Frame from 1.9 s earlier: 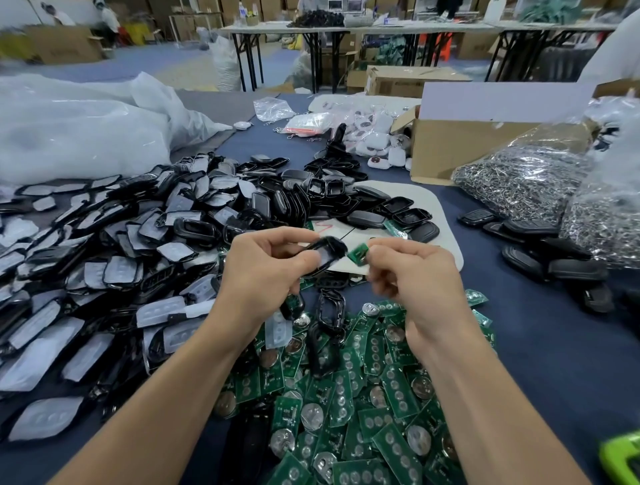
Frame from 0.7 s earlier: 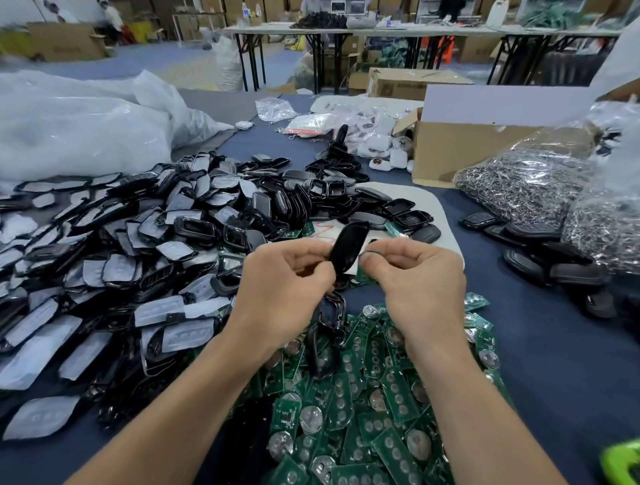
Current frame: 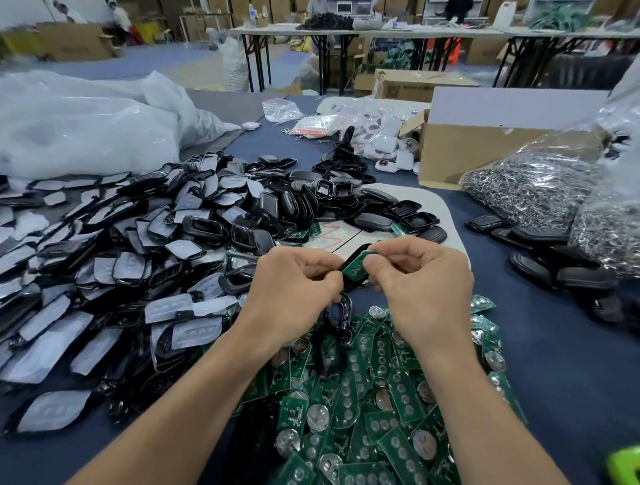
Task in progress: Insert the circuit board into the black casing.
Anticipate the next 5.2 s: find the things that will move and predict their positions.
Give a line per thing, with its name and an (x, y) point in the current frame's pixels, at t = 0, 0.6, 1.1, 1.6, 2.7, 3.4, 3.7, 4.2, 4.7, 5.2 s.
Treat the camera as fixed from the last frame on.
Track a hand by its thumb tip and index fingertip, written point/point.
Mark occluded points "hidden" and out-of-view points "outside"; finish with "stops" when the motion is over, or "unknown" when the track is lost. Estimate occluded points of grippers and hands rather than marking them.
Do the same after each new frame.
black key fob casing: (354, 262) (353, 262) (356, 275) (354, 264) (354, 263) (344, 265) (300, 225) (154, 204) (142, 202) (237, 227)
green circuit board: (357, 267) (355, 272) (353, 271) (352, 271) (356, 272) (342, 270) (300, 225) (151, 200) (137, 197) (231, 220)
left hand: (334, 275)/(349, 264) (345, 284)/(344, 274) (347, 287)/(342, 285) (349, 276)/(344, 269) (346, 278)/(350, 272) (338, 278)/(360, 252) (308, 240)/(305, 208) (166, 210)/(161, 201) (156, 211)/(146, 197) (246, 227)/(233, 206)
right hand: (364, 257)/(369, 252) (358, 260)/(366, 260) (363, 258)/(367, 261) (365, 263)/(368, 271) (363, 261)/(366, 265) (350, 265)/(347, 251) (333, 267)/(332, 252) (245, 219)/(221, 211) (200, 220)/(208, 214) (315, 252)/(312, 245)

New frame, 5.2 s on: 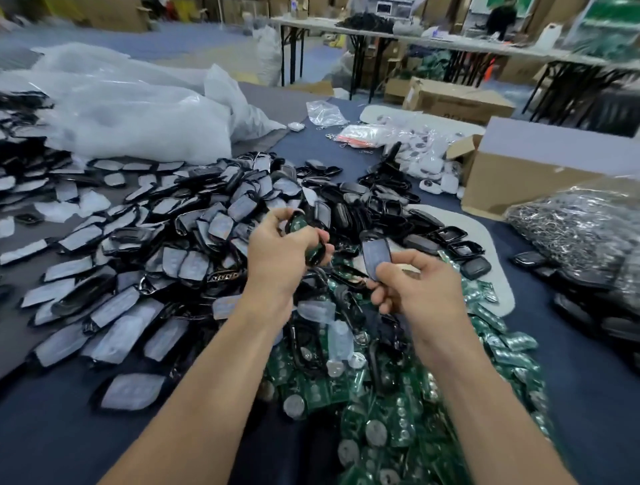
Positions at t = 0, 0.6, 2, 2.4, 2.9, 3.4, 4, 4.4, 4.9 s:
black key fob casing: (304, 238) (351, 254) (354, 262) (367, 277) (350, 257) (364, 266) (381, 273) (389, 276) (388, 279)
green circuit board: (300, 230) (349, 255) (355, 264) (369, 279) (341, 259) (366, 263) hidden hidden hidden
black cover with translucent button pad: (376, 256) (388, 273) (397, 256) (411, 262) (409, 265) (379, 280) (389, 274) (393, 276) (392, 279)
left hand: (314, 239)/(302, 216) (364, 276)/(376, 239) (390, 271)/(385, 270) (397, 278)/(399, 270) (346, 244)/(373, 246) (367, 265)/(388, 249) (384, 282)/(402, 248) (400, 280)/(404, 248) (403, 288)/(399, 251)
right hand: (375, 271)/(376, 266) (392, 288)/(393, 282) (401, 268)/(407, 273) (395, 272)/(394, 261) (414, 270)/(406, 258) (376, 290)/(370, 270) (382, 285)/(385, 263) (383, 283)/(390, 267) (384, 299)/(388, 269)

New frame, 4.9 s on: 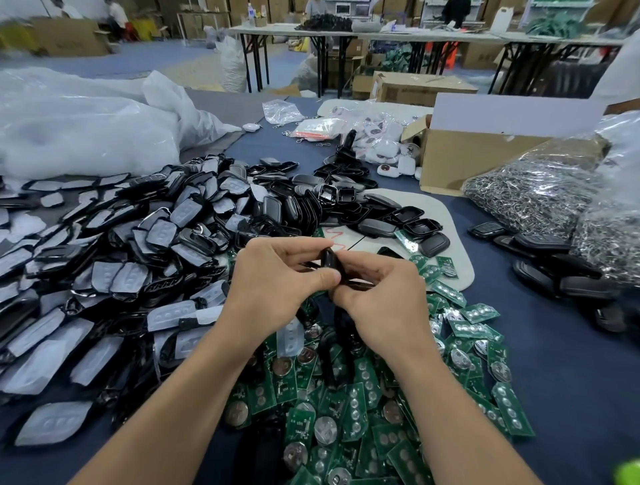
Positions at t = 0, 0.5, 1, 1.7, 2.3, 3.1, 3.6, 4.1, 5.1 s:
black key fob casing: (331, 265) (334, 269) (334, 272) (324, 260) (421, 289) (621, 348) stops
black cover with translucent button pad: (335, 265) (336, 267) (336, 270) (326, 260) (423, 288) (621, 346) stops
black key fob casing: (391, 256) (391, 256) (391, 256) (391, 256) (395, 261) (354, 256) (343, 246) (333, 249) (342, 256)
green circuit board: hidden hidden hidden hidden hidden hidden hidden (369, 280) (356, 271)
left hand: (344, 272)/(336, 234) (326, 255)/(332, 245) (332, 274)/(339, 253) (314, 228)/(340, 251) (325, 237)/(341, 233) (356, 252)/(349, 223) (321, 269)/(331, 240) (309, 256)/(319, 241) (320, 272)/(334, 255)
right hand: (331, 288)/(324, 254) (341, 268)/(332, 250) (339, 276)/(329, 240) (328, 270)/(320, 263) (397, 271)/(398, 234) (354, 268)/(336, 258) (375, 254)/(361, 234) (381, 293)/(361, 249) (361, 269)/(364, 261)

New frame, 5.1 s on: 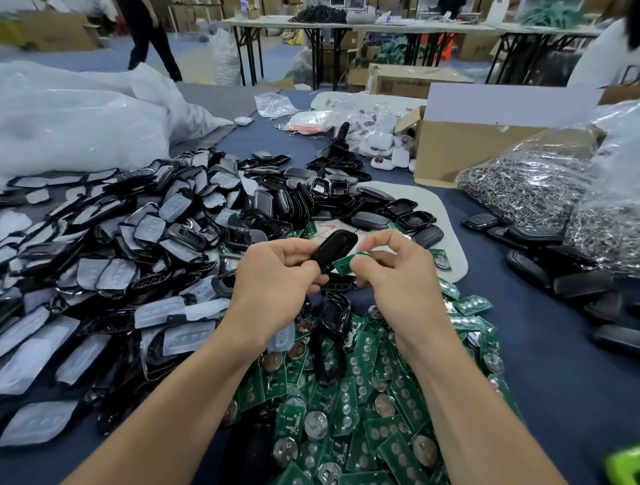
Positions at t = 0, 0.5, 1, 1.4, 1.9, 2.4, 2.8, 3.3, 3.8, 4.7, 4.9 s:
black key fob casing: (333, 249) (338, 257) (339, 260) (336, 253) (328, 265) (223, 213) (177, 218) (172, 217) (309, 252) (295, 249) (296, 250)
green circuit board: (347, 264) (340, 264) (340, 268) (340, 262) (322, 269) (219, 209) (169, 211) (165, 212) (307, 251) (295, 250) (296, 250)
black cover with translucent button pad: hidden hidden hidden hidden hidden hidden hidden (200, 177) (349, 256) (336, 254) (338, 250)
left hand: (312, 266)/(325, 248) (318, 273)/(331, 254) (323, 277)/(336, 255) (332, 275)/(333, 256) (326, 278)/(349, 241) (230, 220)/(213, 203) (186, 221)/(176, 207) (181, 220)/(163, 210) (328, 270)/(331, 239) (333, 251)/(330, 245) (336, 254)/(321, 270)
right hand: (352, 262)/(355, 254) (347, 255)/(353, 243) (348, 255)/(352, 247) (342, 252)/(348, 246) (331, 264)/(330, 256) (282, 227)/(262, 222) (200, 200)/(173, 201) (210, 174)/(205, 182) (362, 251)/(342, 248) (336, 276)/(332, 261) (336, 270)/(335, 254)

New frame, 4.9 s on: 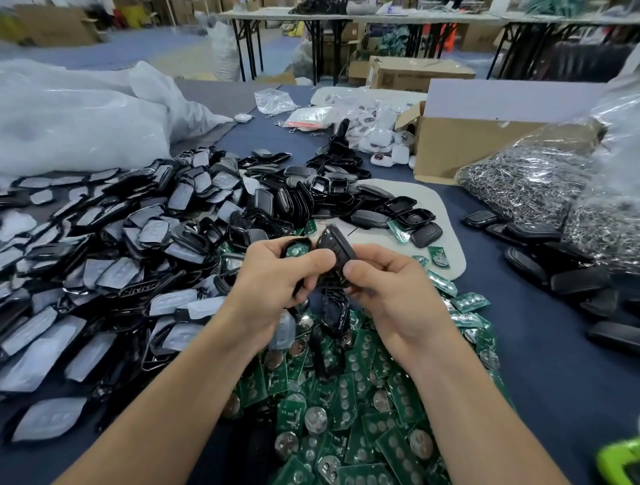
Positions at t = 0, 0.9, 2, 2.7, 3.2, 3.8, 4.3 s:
black key fob casing: (296, 251) (292, 250) (294, 252) (286, 246) (290, 255) (302, 250) (315, 260)
green circuit board: (296, 251) (292, 251) (294, 253) (286, 244) (291, 246) (302, 249) (313, 259)
black cover with translucent button pad: (337, 251) (325, 252) (330, 272) (326, 266) (335, 270) (352, 249) (332, 253)
left hand: (335, 254)/(320, 271) (330, 249)/(317, 267) (327, 253)/(324, 254) (319, 245)/(302, 265) (329, 252)/(318, 276) (306, 249)/(323, 240) (326, 259)/(332, 236)
right hand: (336, 270)/(334, 255) (326, 274)/(322, 242) (328, 270)/(320, 268) (346, 261)/(322, 261) (343, 268)/(317, 259) (356, 251)/(343, 237) (337, 267)/(326, 244)

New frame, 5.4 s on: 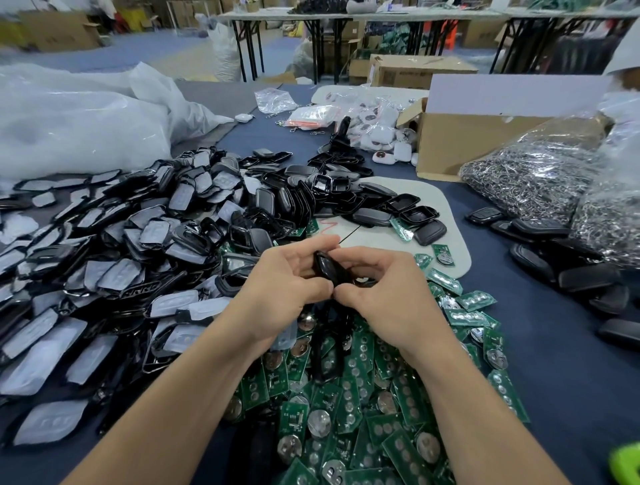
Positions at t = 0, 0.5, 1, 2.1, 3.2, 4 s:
black key fob casing: (329, 269) (343, 272) (336, 267) (337, 261) (339, 257) (343, 252)
black cover with translucent button pad: (334, 268) (345, 270) (336, 265) (337, 259) (339, 254) (344, 250)
left hand: (325, 292)/(335, 241) (327, 264)/(337, 243) (321, 257)/(335, 247) (318, 246)/(333, 235) (337, 269)/(342, 234) (322, 239)/(337, 231)
right hand: (335, 290)/(328, 254) (339, 288)/(326, 248) (347, 263)/(339, 243) (349, 256)/(344, 243) (347, 268)/(340, 242) (344, 266)/(339, 243)

